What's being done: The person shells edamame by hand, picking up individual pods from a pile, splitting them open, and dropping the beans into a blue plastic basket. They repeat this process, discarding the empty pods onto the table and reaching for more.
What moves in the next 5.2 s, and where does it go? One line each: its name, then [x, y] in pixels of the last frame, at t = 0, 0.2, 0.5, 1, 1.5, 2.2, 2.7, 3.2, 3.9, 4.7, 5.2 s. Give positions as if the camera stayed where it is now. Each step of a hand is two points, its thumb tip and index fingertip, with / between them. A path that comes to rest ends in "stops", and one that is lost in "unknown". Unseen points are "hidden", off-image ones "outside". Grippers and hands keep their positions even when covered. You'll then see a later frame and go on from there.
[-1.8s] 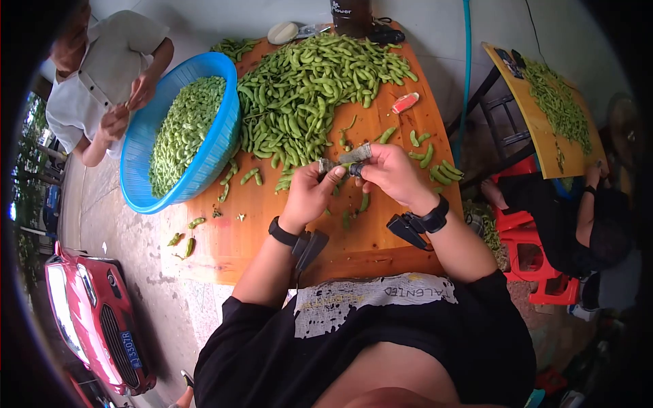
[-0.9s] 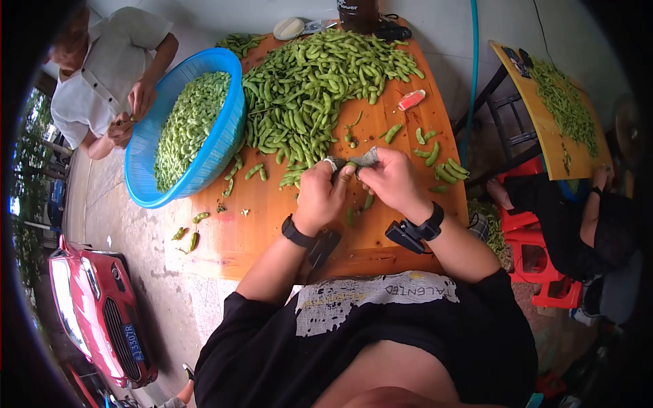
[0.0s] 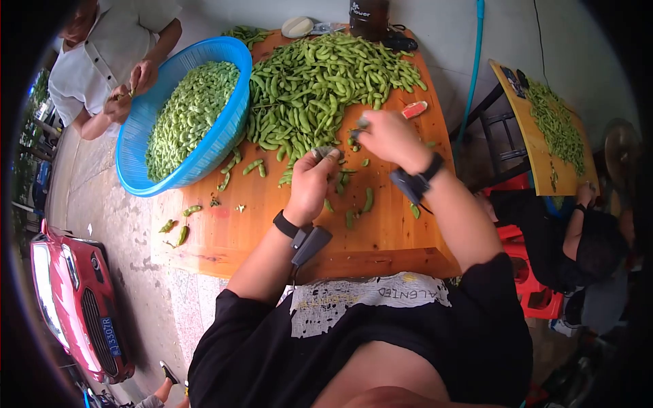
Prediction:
green edamame pod: hidden hidden [355, 154] [355, 171] [361, 167] [360, 180] [360, 175] [361, 171] [360, 181] [354, 178] [364, 180]
left hand: [334, 151]/[335, 161] [329, 148]/[330, 161] [347, 159]/[352, 172] [350, 166]/[353, 184] [351, 165]/[356, 173] [357, 174]/[361, 185] [352, 175]/[366, 190] [355, 171]/[352, 182] [365, 189]/[348, 197] [356, 182]/[351, 188] [354, 169]/[351, 190]
right hand: [367, 134]/[368, 127] [351, 131]/[353, 125] [364, 154]/[354, 142] [365, 181]/[361, 174] [372, 176]/[362, 159] [367, 184]/[369, 176] [374, 189]/[376, 180] [370, 178]/[371, 169] [368, 180]/[376, 186] [366, 187]/[369, 192] [373, 190]/[379, 185]

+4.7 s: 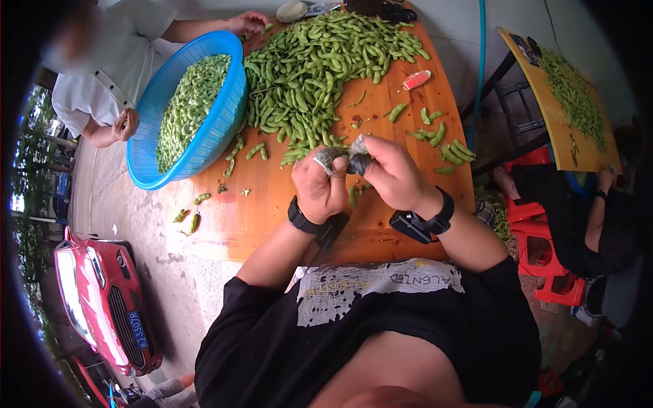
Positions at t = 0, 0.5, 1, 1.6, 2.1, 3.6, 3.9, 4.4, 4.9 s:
green edamame pod: [345, 152] [358, 153] [345, 147] [348, 145] [349, 153] [360, 138] [355, 147] [351, 139] [336, 137]
left hand: [346, 156]/[343, 162] [346, 143]/[346, 165] [334, 135]/[342, 158] [335, 134]/[349, 151] [343, 139]/[356, 158] [352, 144]/[358, 160] [349, 146]/[360, 157] [350, 146]/[354, 149] [334, 141]/[339, 142]
right hand: [357, 161]/[362, 166] [367, 164]/[373, 158] [365, 149]/[362, 135] [361, 148]/[351, 137] [372, 150]/[358, 130] [362, 142]/[353, 129] [366, 140]/[359, 129] [363, 138]/[350, 128] [355, 139]/[347, 125]

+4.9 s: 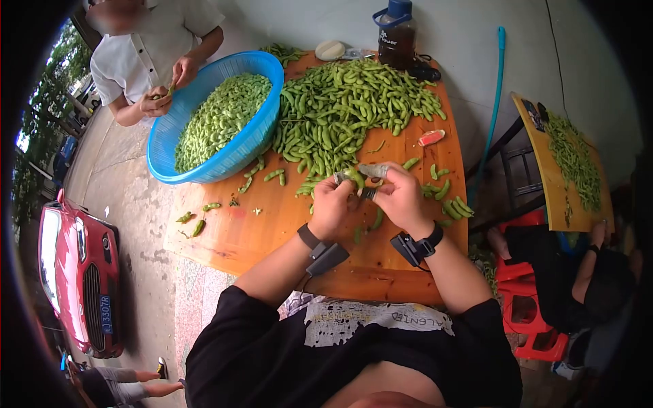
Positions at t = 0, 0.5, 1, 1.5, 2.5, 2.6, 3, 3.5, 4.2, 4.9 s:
green edamame pod: [356, 177] [355, 183] [410, 182] hidden hidden hidden hidden hidden hidden hidden
green edamame pod: hidden hidden hidden hidden [372, 197] [372, 198] [375, 201] [360, 177] [360, 181] [374, 189]
left hand: [353, 181]/[357, 182] [359, 187]/[364, 188] [337, 170]/[346, 170] [250, 101]/[239, 90] [366, 184]/[374, 190] [368, 184]/[375, 192] [374, 194]/[380, 199] [355, 179]/[364, 179] [360, 187]/[363, 186] [363, 187]/[370, 189]
right hand: [372, 183]/[368, 169] [378, 183]/[375, 180] [429, 176]/[420, 173] [363, 137]/[352, 137] [387, 187]/[384, 180] [388, 187]/[385, 181] [390, 185]/[384, 184] [381, 189]/[380, 176] [382, 186]/[382, 181] [389, 185]/[388, 182]

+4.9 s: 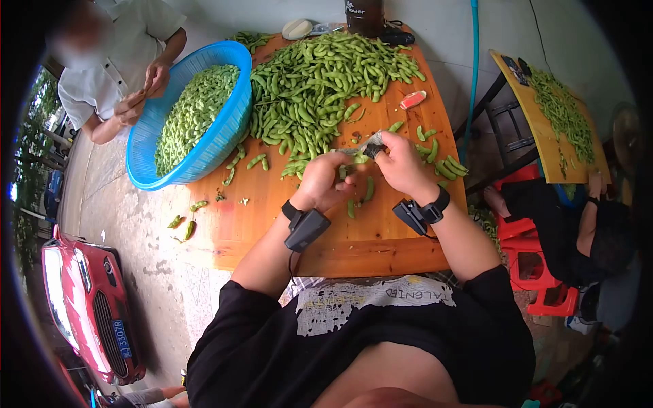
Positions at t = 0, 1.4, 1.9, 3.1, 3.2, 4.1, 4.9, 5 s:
green edamame pod: hidden hidden [361, 149] [355, 160] [357, 158] [345, 152] [352, 160] [354, 163]
left hand: [348, 158]/[355, 159] [317, 137]/[320, 135] [350, 155]/[358, 163] [351, 164]/[361, 171] [352, 162]/[362, 168] [348, 156]/[349, 165] [349, 156]/[362, 162] [349, 160]/[361, 164]
right hand: [375, 151]/[373, 149] [360, 111]/[353, 104] [369, 153]/[361, 138] [377, 156]/[365, 146] [377, 157]/[363, 146] [372, 157]/[366, 151] [375, 161]/[368, 156] [378, 161]/[371, 155]

